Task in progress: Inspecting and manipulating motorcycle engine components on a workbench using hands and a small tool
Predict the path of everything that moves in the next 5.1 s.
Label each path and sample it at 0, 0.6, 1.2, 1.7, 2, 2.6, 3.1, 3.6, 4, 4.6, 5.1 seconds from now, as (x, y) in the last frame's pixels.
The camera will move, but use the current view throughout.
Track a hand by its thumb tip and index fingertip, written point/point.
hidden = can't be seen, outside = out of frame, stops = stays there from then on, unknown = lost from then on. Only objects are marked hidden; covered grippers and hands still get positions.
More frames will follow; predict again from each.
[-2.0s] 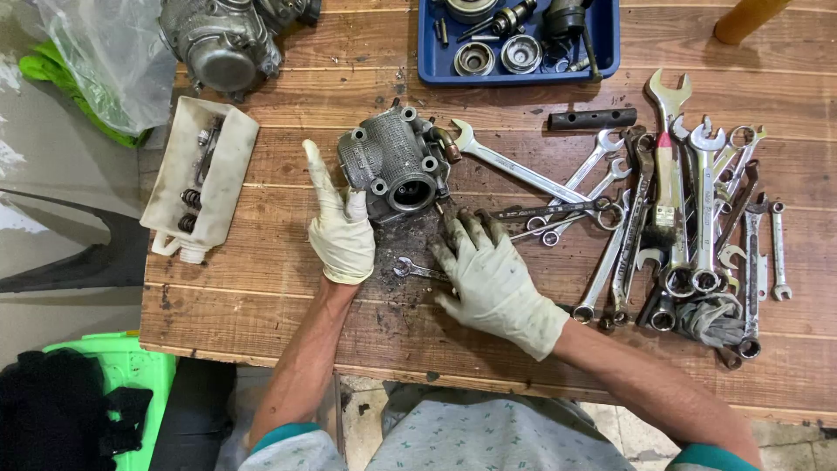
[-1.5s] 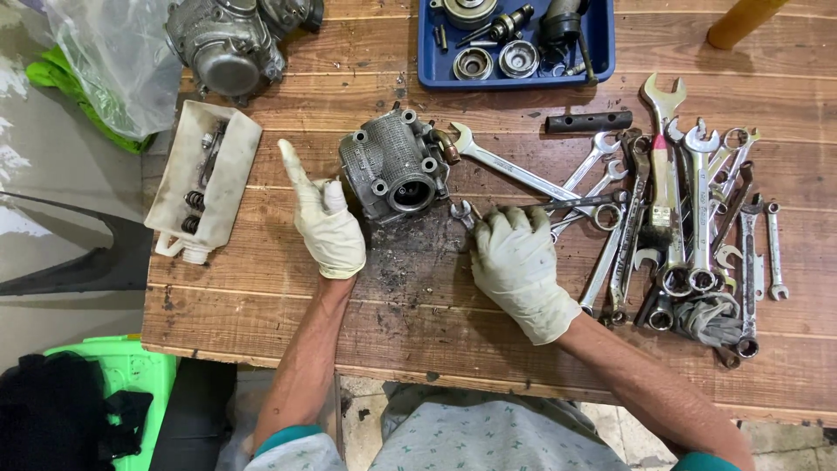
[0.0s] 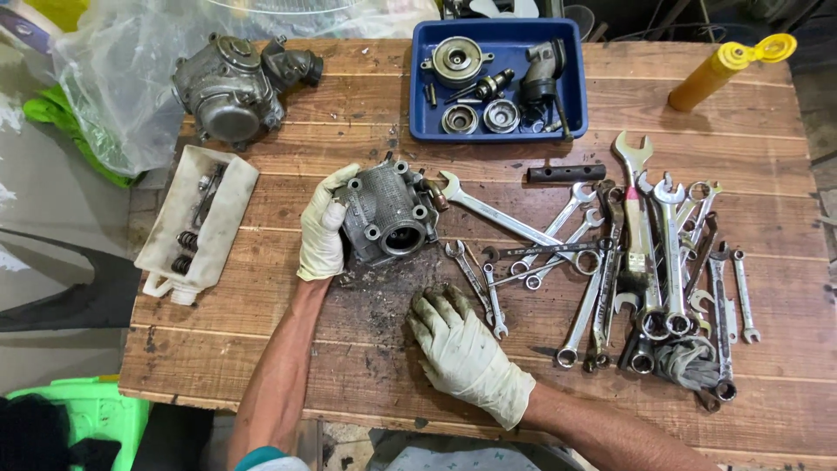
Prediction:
left hand: (344, 200)/(350, 170) (354, 219)/(356, 185) (349, 224)/(357, 186) (348, 224)/(357, 186) (350, 225)/(357, 186) (349, 226)/(358, 186) (350, 225)/(358, 186) (351, 250)/(346, 189) (381, 247)/(365, 196) (378, 244)/(364, 195) (376, 242)/(362, 197)

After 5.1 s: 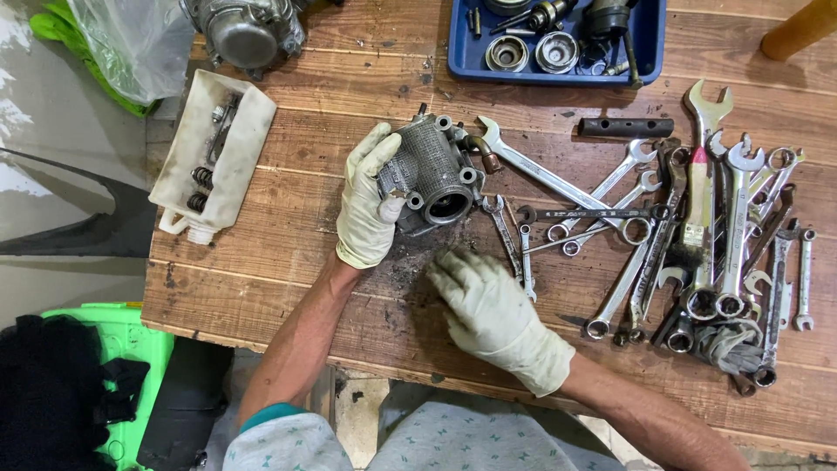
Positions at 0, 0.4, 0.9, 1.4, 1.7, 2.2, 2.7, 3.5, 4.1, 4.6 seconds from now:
small metal rocker arm: hidden hidden hidden hidden hidden hidden hidden (528, 187) (544, 49) (543, 56)
left hand: (405, 192)/(392, 139) (405, 192)/(393, 138) (402, 193)/(394, 138) (401, 193)/(394, 137) (400, 197)/(394, 138) (401, 197)/(394, 139) (400, 196)/(394, 139) (399, 200)/(393, 137) (396, 199)/(391, 140) (527, 305)/(514, 251)
right hand: (445, 308)/(429, 269) (453, 229)/(460, 213) (452, 215)/(456, 222) (449, 217)/(458, 222) (445, 214)/(454, 220) (443, 223)/(457, 224) (442, 218)/(449, 215) (508, 209)/(500, 203) (550, 60)/(554, 34) (537, 79)/(540, 52)

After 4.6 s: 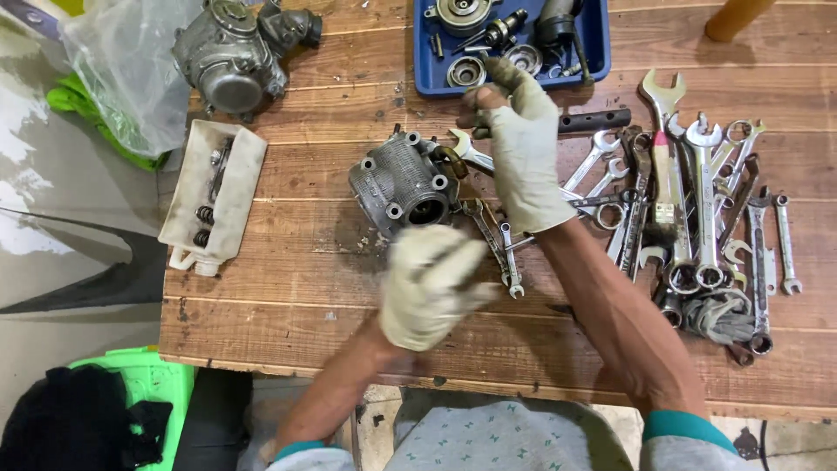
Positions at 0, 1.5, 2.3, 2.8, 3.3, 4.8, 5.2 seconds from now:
grey metal cylinder head: (404, 184) (404, 184) (398, 189) (394, 191) (400, 188) (381, 181) (388, 181)
large silver combination wrench: (487, 160) (487, 160) (487, 160) (510, 195) (528, 194) (605, 195) (612, 195)
medium silver combination wrench: (579, 174) (579, 174) (579, 174) (579, 174) (579, 174) (609, 156) (608, 166)
shorter silver combination wrench: (595, 191) (595, 191) (595, 191) (595, 191) (595, 191) (619, 178) (618, 188)
left hand: (500, 291)/(480, 242) (336, 214)/(330, 193) (359, 194)/(328, 153) (373, 206)/(325, 167) (392, 219)/(347, 157) (366, 200)/(361, 129) (353, 212)/(369, 124)
right hand: (485, 88)/(486, 65) (448, 185)/(450, 152) (446, 176)/(443, 166) (487, 199)/(481, 161) (526, 190)/(529, 183) (553, 232)/(570, 194) (450, 209)/(452, 167)

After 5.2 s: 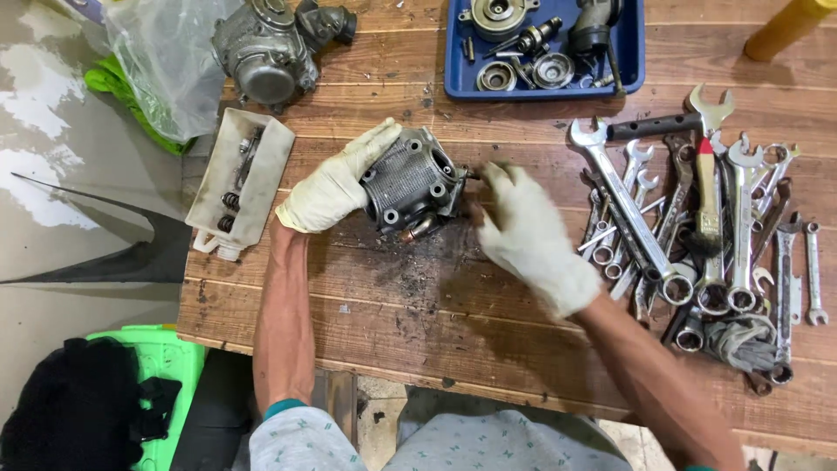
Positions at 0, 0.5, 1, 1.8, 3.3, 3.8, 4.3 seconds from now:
grey metal cylinder head: (409, 181) (383, 178) (380, 196) (390, 189) (384, 194) stops
left hand: (373, 209)/(396, 123) (366, 173)/(349, 126) (364, 178)/(371, 146) stops
right hand: (469, 212)/(473, 171) (439, 203)/(437, 187) (449, 223)/(446, 234) (444, 200)/(450, 189) (436, 246)/(432, 231) (432, 245)/(434, 232) (431, 255)/(433, 232)

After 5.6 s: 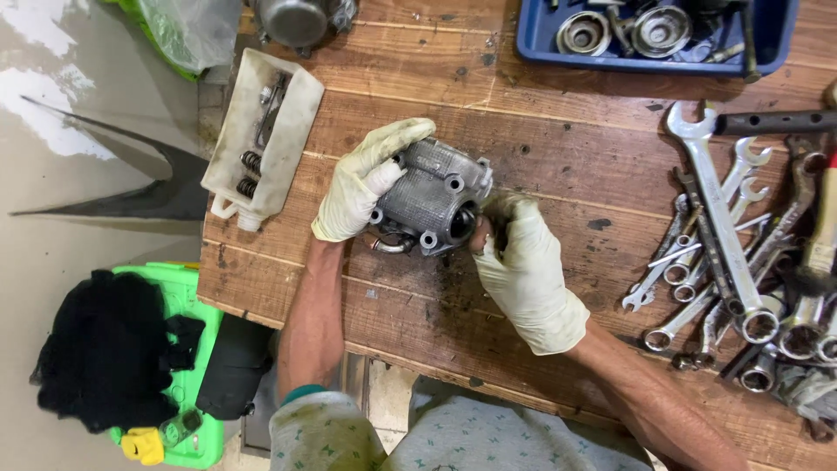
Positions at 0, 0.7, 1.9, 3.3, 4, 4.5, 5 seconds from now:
left hand: (408, 164)/(424, 127) (404, 164)/(424, 131) (361, 185)/(337, 106) (342, 270)/(313, 222) (375, 204)/(365, 166) (376, 205)/(371, 175) (381, 220)/(365, 180)
right hand: (486, 218)/(492, 209) (665, 14)/outside (477, 233)/(483, 219) (476, 233)/(481, 219) (507, 229)/(499, 211) (479, 238)/(479, 222) (482, 236)/(484, 219)

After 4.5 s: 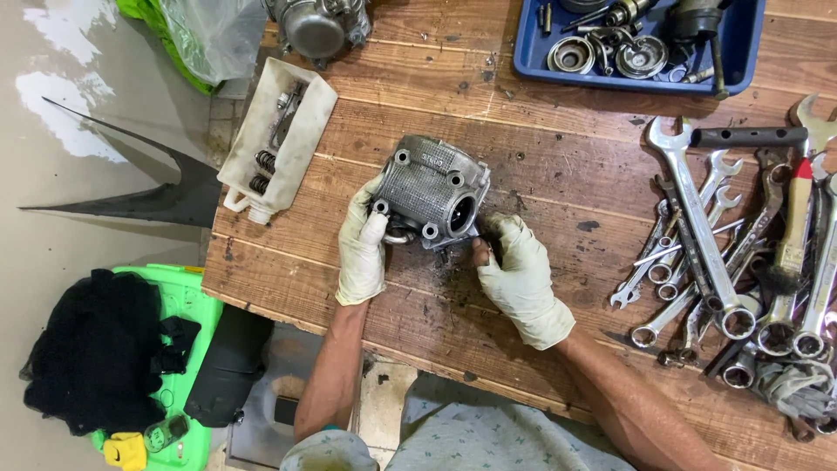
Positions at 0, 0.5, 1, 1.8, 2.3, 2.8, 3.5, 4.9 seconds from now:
grey metal cylinder head: (433, 191) (431, 195) (430, 220) (439, 222) (438, 212) (443, 206) (447, 199) (511, 127)
left hand: (385, 204)/(381, 177) (389, 218)/(375, 181) (389, 235)/(376, 181) (400, 250)/(388, 191) (394, 234)/(390, 177) (404, 225)/(401, 170) (416, 248)/(392, 162) (517, 97)/(471, 38)
right hand: (479, 239)/(480, 223) (482, 236)/(485, 219) (456, 277)/(499, 210) (464, 274)/(505, 206) (462, 282)/(497, 196) (454, 261)/(474, 214) (457, 255)/(474, 233) (539, 126)/(549, 109)

